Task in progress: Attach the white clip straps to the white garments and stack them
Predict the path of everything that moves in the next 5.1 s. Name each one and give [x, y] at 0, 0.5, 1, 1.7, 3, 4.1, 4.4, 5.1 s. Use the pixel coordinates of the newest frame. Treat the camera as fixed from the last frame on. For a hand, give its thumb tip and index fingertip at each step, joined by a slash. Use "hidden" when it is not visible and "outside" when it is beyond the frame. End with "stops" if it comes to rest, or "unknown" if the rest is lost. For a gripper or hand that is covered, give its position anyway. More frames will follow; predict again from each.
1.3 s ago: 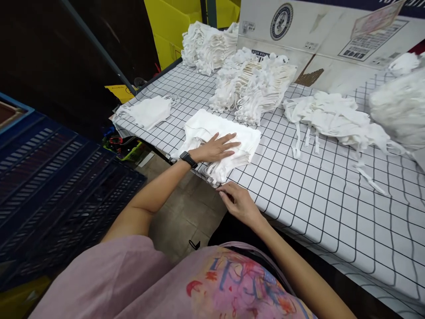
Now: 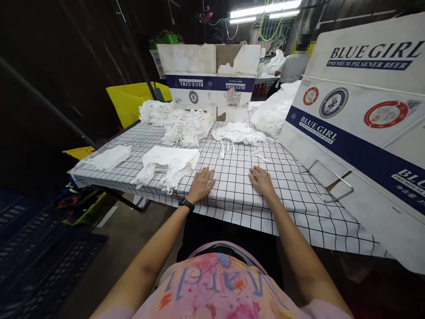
white camisole top with straps: hidden hidden hidden [238, 133] [243, 121] [250, 138] [250, 145] [242, 174]
left hand: [215, 180]/[214, 170] [214, 179]/[213, 171] [214, 179]/[213, 171] [242, 137]/[247, 132] [238, 123]/[237, 125] [234, 151]/[230, 152] [222, 139]/[217, 139] [216, 189]/[211, 190]
right hand: [250, 174]/[249, 170] [250, 174]/[248, 169] [251, 174]/[248, 170] [250, 174]/[247, 169] [253, 100]/[252, 101] [262, 109]/[268, 112] [278, 128]/[277, 125] [273, 191]/[269, 188]

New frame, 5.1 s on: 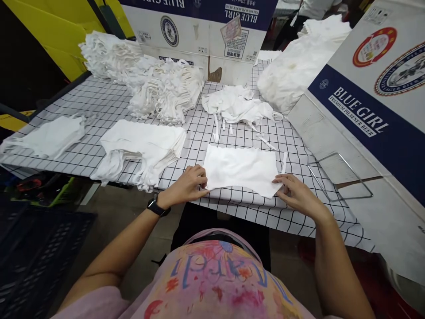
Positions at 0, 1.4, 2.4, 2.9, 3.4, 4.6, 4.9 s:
white camisole top with straps: [242, 169] [241, 179] [241, 185] [241, 183] [243, 185] [239, 149] [238, 167]
left hand: [208, 189]/[202, 190] [199, 184]/[205, 186] [196, 190]/[197, 194] [194, 185]/[197, 187] [201, 180]/[195, 180] [204, 96]/[197, 102] [253, 128]/[241, 130]
right hand: [277, 191]/[273, 185] [283, 190]/[277, 187] [281, 201]/[280, 201] [285, 198]/[285, 197] [287, 191]/[291, 188] [281, 205]/[276, 199] [246, 145]/[238, 120]

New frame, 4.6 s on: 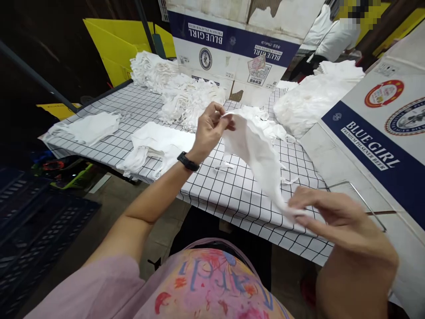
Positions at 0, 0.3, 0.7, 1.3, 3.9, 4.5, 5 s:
white camisole top with straps: [259, 159] [257, 175] [258, 172] [301, 150] [254, 224] [240, 167] [240, 168]
left hand: [234, 113]/[226, 117] [275, 143]/[262, 144] [272, 149]/[265, 129] [254, 157]/[245, 155] [192, 169]/[192, 156] [213, 148]/[216, 142] [264, 190]/[268, 179]
right hand: [293, 215]/[289, 208] [267, 157]/[260, 136] [261, 151]/[273, 162] [355, 104]/[362, 98] [327, 215]/[336, 208] [271, 159]/[272, 156] [271, 210]/[267, 214]

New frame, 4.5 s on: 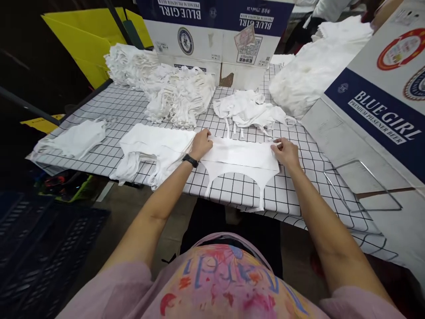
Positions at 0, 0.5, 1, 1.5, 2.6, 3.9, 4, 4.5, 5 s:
left hand: [208, 143]/[211, 137] [267, 181]/[270, 169] [273, 188]/[275, 166] [271, 182]/[277, 166] [269, 181]/[273, 165] stops
right hand: [272, 146]/[272, 143] [276, 203]/[272, 206] [256, 221]/[253, 223] [266, 226]/[267, 223] [261, 217]/[258, 215] [289, 278]/[277, 273] [291, 278]/[277, 272] [286, 277]/[275, 264] [310, 272]/[297, 259]

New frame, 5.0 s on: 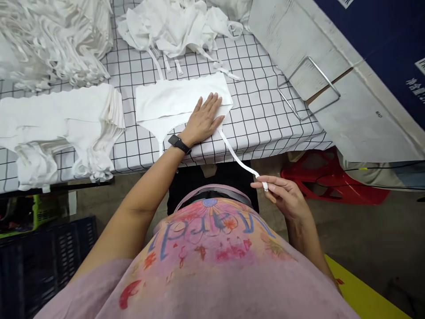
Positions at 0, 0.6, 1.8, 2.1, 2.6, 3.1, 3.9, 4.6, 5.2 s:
left hand: [226, 118]/[226, 97] [185, 106]/[188, 97] [202, 104]/[204, 108] [204, 105]/[203, 108] [205, 103]/[201, 113] [202, 101]/[200, 113] [202, 102]/[204, 113] [145, 117]/[150, 114] [153, 171]/[162, 170]
right hand: [267, 184]/[257, 179] [235, 141]/[233, 139] [205, 104]/[208, 114] [200, 101]/[206, 113] [202, 105]/[206, 113] [203, 105]/[207, 112] [214, 130]/[219, 141] [232, 154]/[235, 153] [170, 177]/[170, 177]

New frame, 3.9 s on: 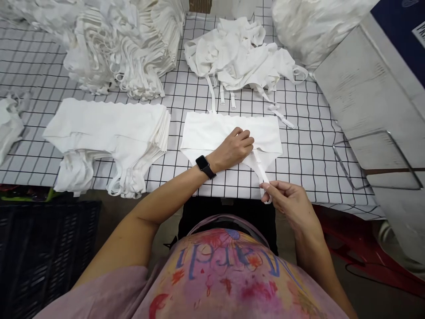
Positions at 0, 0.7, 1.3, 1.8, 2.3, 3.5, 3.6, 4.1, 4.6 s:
white camisole top with straps: [231, 139] [234, 147] [233, 149] [229, 155] [226, 163] [232, 150] [233, 147] [235, 144] [234, 143]
left hand: [250, 144]/[246, 152] [196, 156]/[200, 152] [183, 204]/[190, 200] [198, 205]/[201, 205] [192, 210]/[196, 210] [199, 163]/[205, 157] [204, 156]/[210, 150] [213, 145]/[212, 146] [214, 145]/[213, 149]
right hand: [261, 183]/[260, 191] [273, 212]/[273, 207] [195, 209]/[193, 206] [197, 237]/[197, 236] [214, 265]/[208, 245] [206, 181]/[209, 182] [206, 174]/[210, 175] [212, 154]/[215, 158] [213, 146]/[217, 150]

